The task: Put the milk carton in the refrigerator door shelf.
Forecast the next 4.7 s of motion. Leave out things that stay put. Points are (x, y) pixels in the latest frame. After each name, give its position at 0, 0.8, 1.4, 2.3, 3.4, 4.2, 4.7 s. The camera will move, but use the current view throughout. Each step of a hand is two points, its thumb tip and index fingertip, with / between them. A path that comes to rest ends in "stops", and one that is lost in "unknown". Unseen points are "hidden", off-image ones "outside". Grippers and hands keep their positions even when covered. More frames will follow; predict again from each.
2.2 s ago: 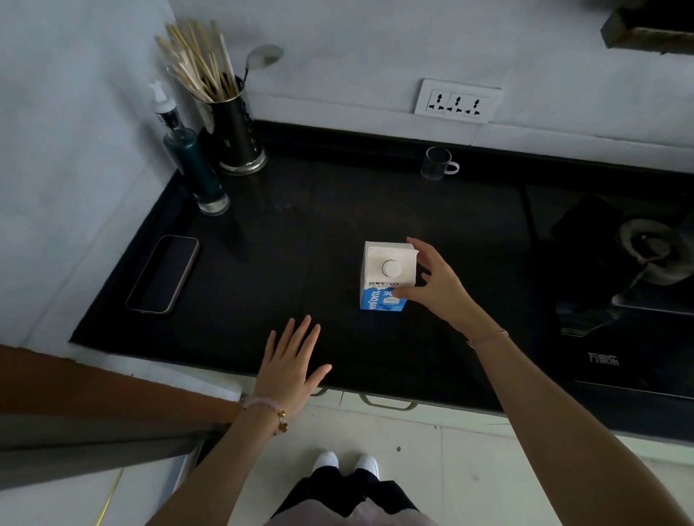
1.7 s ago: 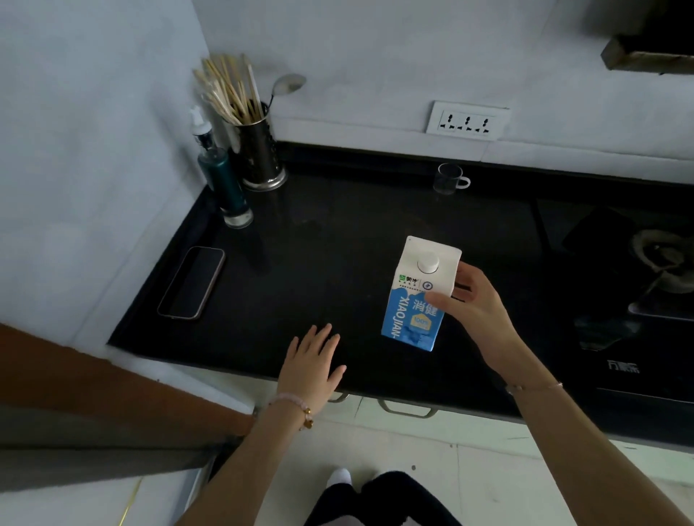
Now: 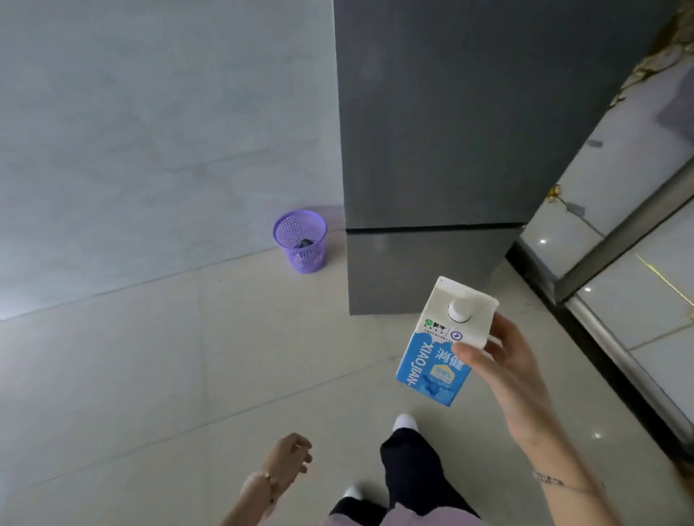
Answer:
blue and white milk carton: hidden (390, 162) (364, 118) (373, 107) (685, 255) outside outside
gray upper refrigerator door: (466, 114) (466, 114) (524, 61) (537, 45) outside outside outside

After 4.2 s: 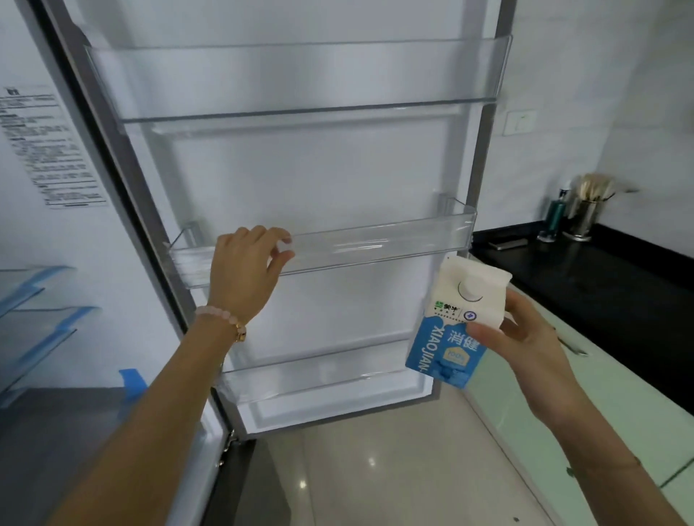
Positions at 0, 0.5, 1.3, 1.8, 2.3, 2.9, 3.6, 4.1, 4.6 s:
blue and white milk carton: (458, 322) (430, 291) (413, 315) (408, 317) (409, 316) (423, 320) (423, 320) (423, 320) hidden
gray upper refrigerator door: (309, 206) (319, 204) (319, 217) (317, 216) (315, 215) (317, 206) (326, 230) (356, 370) outside
left hand: (289, 247)/(286, 239) (294, 246)/(287, 238) (294, 245)/(288, 231) (294, 244)/(287, 232) (294, 245)/(286, 234) (301, 241)/(289, 239) (396, 357)/(364, 315) outside unknown
right hand: (461, 328)/(477, 289) (434, 301)/(438, 269) (415, 330)/(411, 295) (410, 327)/(409, 299) (419, 330)/(414, 297) (484, 230)/(486, 216) (527, 255)/(497, 264) outside/(493, 520) outside

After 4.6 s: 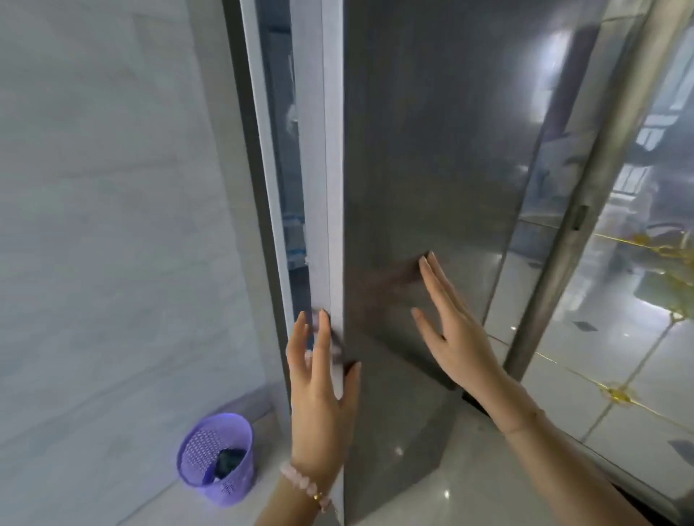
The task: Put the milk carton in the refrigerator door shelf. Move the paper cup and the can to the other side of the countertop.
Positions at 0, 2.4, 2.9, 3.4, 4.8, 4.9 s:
left hand: (357, 362)/(326, 310) outside unknown
right hand: (412, 309)/(423, 257) outside unknown

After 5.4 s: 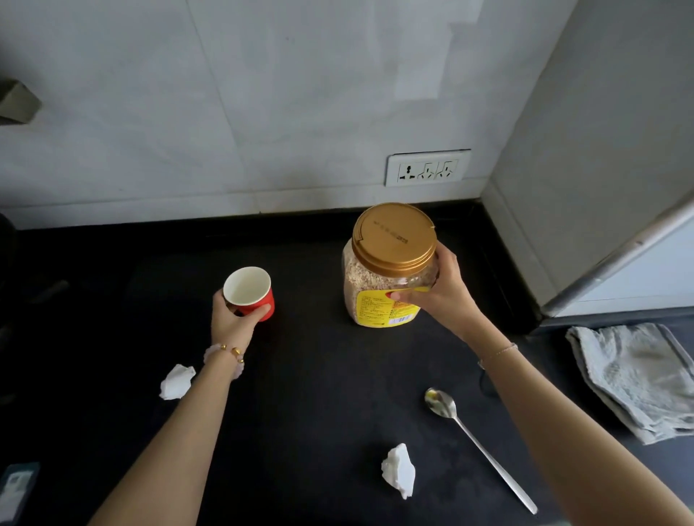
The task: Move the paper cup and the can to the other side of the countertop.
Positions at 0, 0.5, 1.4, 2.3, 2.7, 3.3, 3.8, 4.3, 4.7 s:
red paper cup: (250, 294) (265, 298) (245, 330) outside hidden hidden hidden hidden hidden
oat jar with gold lid and yellow label: (389, 268) (391, 273) (395, 303) outside outside outside hidden outside outside
left hand: (270, 308)/(234, 286) (283, 314)/(251, 287) (266, 353)/(227, 312) outside unknown
right hand: (390, 297)/(422, 238) (403, 308)/(430, 248) (388, 323)/(429, 261) outside outside unknown

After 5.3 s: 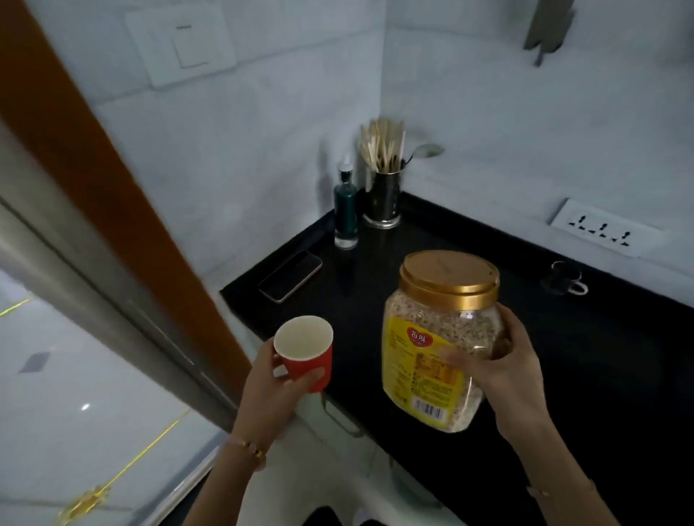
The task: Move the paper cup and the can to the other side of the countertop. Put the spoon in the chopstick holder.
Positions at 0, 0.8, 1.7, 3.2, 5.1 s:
red paper cup: (306, 352) (385, 267) (429, 227) (443, 206) hidden
oat jar with gold lid and yellow label: (440, 339) (457, 270) (499, 219) (502, 223) hidden
left hand: (322, 372)/(296, 334) (390, 284)/(385, 257) (432, 241)/(427, 220) (421, 231)/(424, 224) unknown
right hand: (439, 363)/(486, 300) (446, 284)/(513, 269) (496, 244)/(534, 217) (517, 263)/(526, 259) unknown

